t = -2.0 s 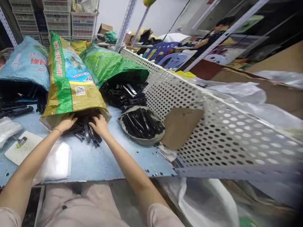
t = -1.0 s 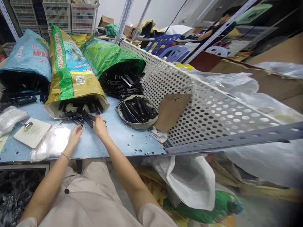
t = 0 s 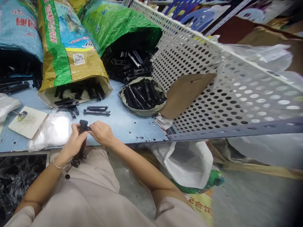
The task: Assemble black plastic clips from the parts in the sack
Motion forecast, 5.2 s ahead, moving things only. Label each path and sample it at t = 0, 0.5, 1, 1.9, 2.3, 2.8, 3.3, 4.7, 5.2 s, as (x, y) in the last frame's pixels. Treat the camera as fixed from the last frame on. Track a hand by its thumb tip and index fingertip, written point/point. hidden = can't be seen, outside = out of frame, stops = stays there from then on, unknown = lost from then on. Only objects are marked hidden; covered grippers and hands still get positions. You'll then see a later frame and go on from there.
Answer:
first bunch of black plastic clip parts: (82, 139) (85, 132) (86, 119) (84, 131) (91, 124) stops
second bunch of black plastic clip parts: (65, 103) (65, 103) (65, 103) (65, 103) (67, 104) (68, 127) (70, 132) (77, 136) (73, 131)
left hand: (86, 129)/(81, 127) (84, 123)/(83, 126) (88, 120)/(81, 109) (79, 124)/(77, 126) (69, 122)/(65, 118) (75, 128)/(77, 120) (75, 124)/(78, 124) (81, 126)/(80, 135) (78, 124)/(76, 124)
right hand: (88, 130)/(89, 128) (89, 123)/(90, 123) (95, 119)/(93, 117) (81, 114)/(81, 113) (80, 112)/(81, 110) (83, 125)/(81, 124) (76, 147)/(78, 140) (83, 144)/(81, 142) (81, 137)/(83, 143)

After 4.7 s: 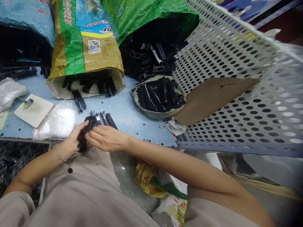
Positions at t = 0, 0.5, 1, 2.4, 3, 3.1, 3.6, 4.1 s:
second bunch of black plastic clip parts: (86, 132) (82, 126) (81, 127) (93, 127) (100, 123) stops
third bunch of black plastic clip parts: (79, 100) (79, 100) (79, 100) (75, 119) (90, 124) (93, 123) stops
fourth bunch of black plastic clip parts: hidden hidden hidden (100, 84) (104, 83) (105, 85) (87, 121) (80, 122)
left hand: (88, 121)/(87, 130) (86, 119)/(83, 118) (82, 120)/(80, 115) (80, 118)/(79, 109) (84, 122)/(84, 113) (84, 121)/(84, 113) (91, 117)/(89, 111) (81, 113)/(81, 110)
right hand: (90, 140)/(88, 137) (87, 132)/(89, 138) (88, 134)/(89, 138) (87, 124)/(88, 123) (102, 88)/(106, 88) (105, 89)/(108, 90) (98, 119)/(97, 114) (83, 135)/(86, 134)

